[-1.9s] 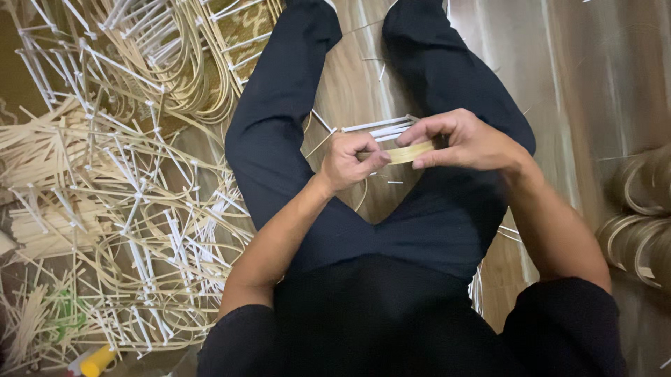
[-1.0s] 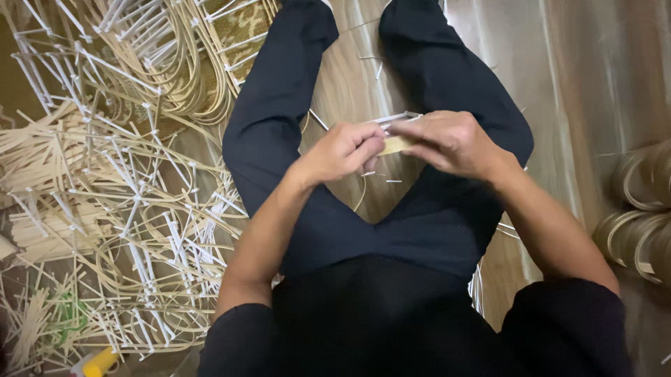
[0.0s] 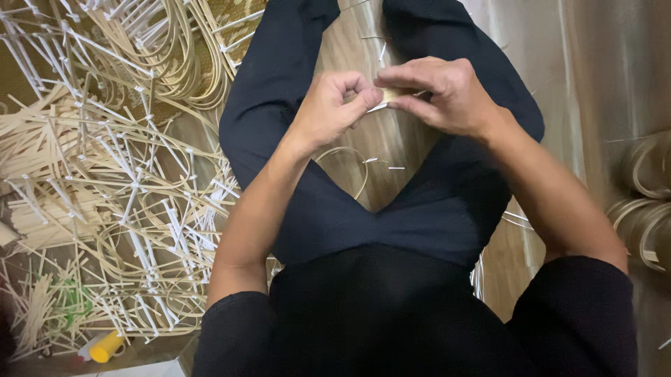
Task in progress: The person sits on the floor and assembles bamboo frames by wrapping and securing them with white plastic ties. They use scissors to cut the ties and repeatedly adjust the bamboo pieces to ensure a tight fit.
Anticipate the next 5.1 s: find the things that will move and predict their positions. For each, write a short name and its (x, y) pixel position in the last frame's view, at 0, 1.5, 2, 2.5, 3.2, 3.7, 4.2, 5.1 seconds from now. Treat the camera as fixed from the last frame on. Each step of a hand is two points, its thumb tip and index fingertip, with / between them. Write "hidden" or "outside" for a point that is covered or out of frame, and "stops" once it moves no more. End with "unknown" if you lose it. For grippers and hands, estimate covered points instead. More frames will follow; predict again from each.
U-shaped bamboo frame with white rungs: (387, 97) (385, 93) (386, 88) (378, 77) (380, 85) (378, 87) (296, 52) (257, 81)
left hand: (379, 93)/(369, 109) (375, 82)/(364, 105) (376, 87)/(371, 98) (370, 64)/(362, 80) (376, 73)/(363, 97) (371, 73)/(359, 98) (146, 71)/(171, 98) (124, 157)/(138, 170)
right hand: (392, 104)/(383, 73) (394, 100)/(389, 57) (394, 95)/(387, 52) (391, 73)/(384, 28) (393, 89)/(386, 48) (394, 87)/(384, 45) (447, 40)/outside (444, 103)/(442, 85)

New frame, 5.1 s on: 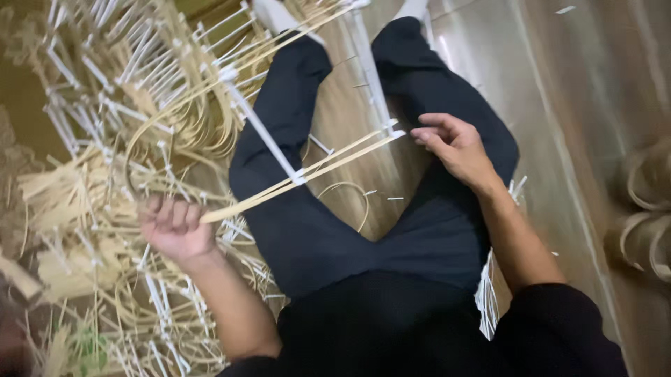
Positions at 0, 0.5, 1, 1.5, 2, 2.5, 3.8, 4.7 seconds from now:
U-shaped bamboo frame with white rungs: (257, 128) (247, 107) (213, 70) (237, 103) (247, 100) (256, 102) (328, 130) (306, 123)
white plastic tie strip: hidden hidden hidden hidden hidden hidden (524, 115) (326, 189)
left hand: (142, 204)/(154, 214) (126, 190)/(138, 190) (91, 171)/(132, 176) (116, 179)/(152, 188) (131, 178)/(159, 192) (139, 177)/(161, 197) (280, 161)/(286, 186) (251, 141)/(264, 166)
right hand: (424, 132)/(421, 117) (532, 166)/(532, 155) (497, 234)/(504, 229) (496, 227)/(505, 220) (500, 222)/(508, 215) (494, 219)/(493, 218) (533, 194)/(532, 184) (407, 236)/(407, 235)

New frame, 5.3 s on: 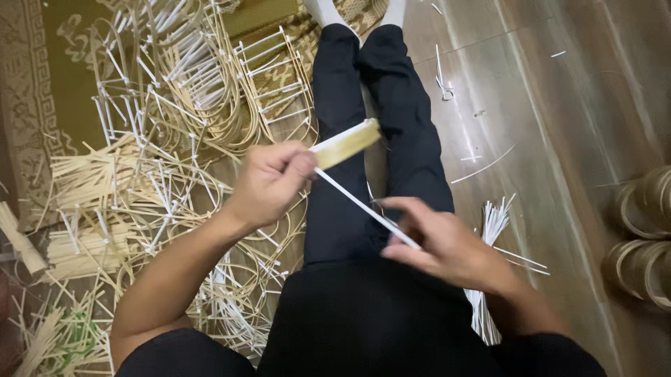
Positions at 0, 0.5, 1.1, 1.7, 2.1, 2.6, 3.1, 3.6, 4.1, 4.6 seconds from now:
U-shaped bamboo frame with white rungs: (341, 146) (346, 161) (341, 172) (340, 171) (340, 170) (334, 170) (339, 166) (339, 159) (344, 154) (343, 150)
white plastic tie strip: (365, 207) (420, 171) (375, 161) (368, 166) (368, 163) (360, 165) (362, 160) (359, 138) (358, 181) (358, 180)
left hand: (313, 158)/(312, 179) (329, 169)/(326, 183) (329, 171)/(322, 187) (328, 171)/(324, 180) (328, 172)/(324, 179) (322, 168)/(320, 182) (325, 166)/(320, 180) (325, 155)/(324, 170) (322, 148)/(325, 162) (324, 146)/(319, 163)
right hand: (388, 247)/(383, 205) (396, 186)/(399, 144) (362, 183)/(351, 149) (360, 179)/(350, 154) (359, 176)/(349, 150) (355, 173)/(344, 151) (358, 174)/(344, 149) (356, 169)/(344, 135) (373, 181)/(362, 204) (369, 179)/(361, 202)

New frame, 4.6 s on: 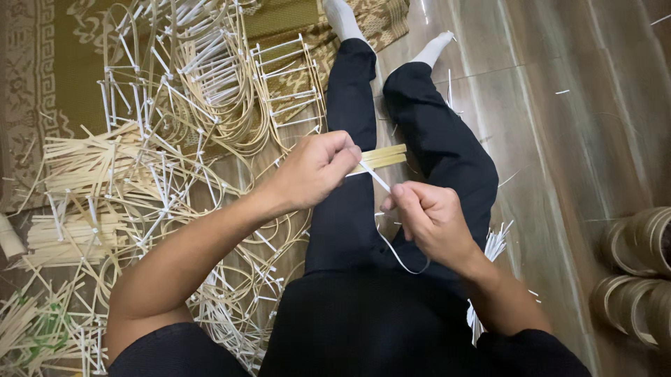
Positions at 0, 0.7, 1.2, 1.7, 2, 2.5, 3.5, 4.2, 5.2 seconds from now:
U-shaped bamboo frame with white rungs: (375, 158) (373, 160) (377, 160) (358, 157) (354, 155) (368, 153) (368, 145) (347, 176) (353, 173)
white plastic tie strip: (386, 188) (380, 205) (384, 212) (366, 150) (362, 141) (365, 136) (362, 152) (384, 116) (393, 71)
left hand: (358, 152)/(348, 168) (351, 147)/(349, 168) (355, 154)/(351, 168) (335, 122)/(339, 139) (330, 111)/(334, 130) (335, 109)/(338, 130) (359, 117)/(365, 126) (360, 145)/(356, 161) (361, 152)/(363, 163)
right hand: (397, 189)/(385, 211) (377, 173)/(366, 194) (374, 173)/(367, 195) (377, 162)/(364, 167) (376, 154)/(364, 161) (380, 148)/(365, 154) (382, 203)/(379, 174) (373, 166)/(359, 161) (382, 101)/(361, 106)

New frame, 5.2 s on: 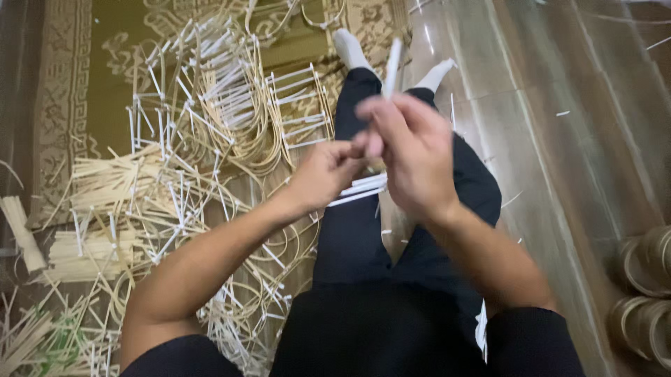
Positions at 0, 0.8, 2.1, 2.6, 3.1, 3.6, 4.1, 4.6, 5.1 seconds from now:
U-shaped bamboo frame with white rungs: (359, 180) (356, 171) (350, 163) (335, 163) (340, 160) (348, 167) (354, 171) (328, 97) (313, 95)
white plastic tie strip: (390, 84) (372, 171) (330, 158) (369, 210) (377, 262) (361, 241) (331, 140) (352, 161) (351, 123)
left hand: (366, 161)/(368, 171) (348, 139)/(346, 160) (336, 136)/(332, 153) (327, 125)/(320, 143) (336, 135)/(329, 154) (337, 156)/(340, 171) (336, 163)/(339, 176) (356, 193)/(356, 190) (350, 157)/(339, 156)
right hand: (381, 109)/(363, 114) (364, 196)/(351, 193) (329, 202)/(321, 198) (428, 245)/(427, 210) (339, 159)/(335, 167) (338, 166)/(333, 179) (325, 122)/(315, 121) (361, 173)/(369, 136) (388, 181)/(382, 182)

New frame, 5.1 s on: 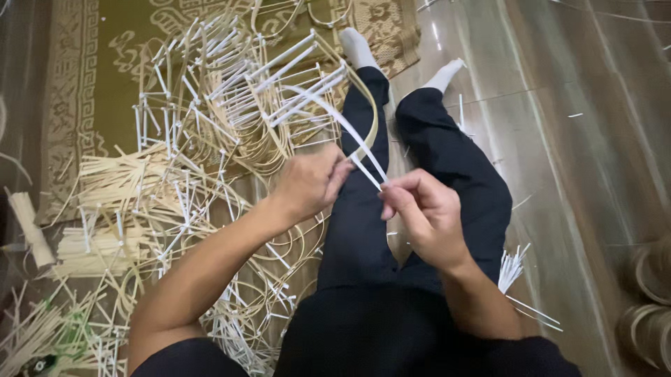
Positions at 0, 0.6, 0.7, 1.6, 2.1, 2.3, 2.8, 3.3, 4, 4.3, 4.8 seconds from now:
U-shaped bamboo frame with white rungs: (312, 102) (349, 146) (341, 137) (364, 150) (387, 192) (385, 181) (340, 118) (321, 114) (348, 153) (341, 149) (367, 178)
white plastic tie strip: (351, 131) (338, 153) (333, 159) (365, 244) (346, 154) (349, 154) (351, 176) (386, 160) (337, 189) (378, 266) (348, 252)
left hand: (351, 165)/(341, 163) (330, 129)/(327, 145) (315, 113)/(313, 129) (352, 161)/(345, 170) (351, 183)/(354, 203) (353, 175)/(355, 191) (363, 207)/(356, 207) (359, 200)/(352, 195) (321, 121)/(322, 135) (318, 123)/(314, 139) (357, 189)/(350, 191)
right hand: (391, 190)/(385, 191) (343, 199)/(345, 196) (339, 209)/(339, 203) (354, 184)/(343, 187) (348, 126)/(340, 121) (343, 142)/(338, 127) (366, 196)/(364, 177) (388, 208)/(384, 209) (341, 247)/(328, 239) (353, 265)/(351, 238) (357, 207)/(346, 215)

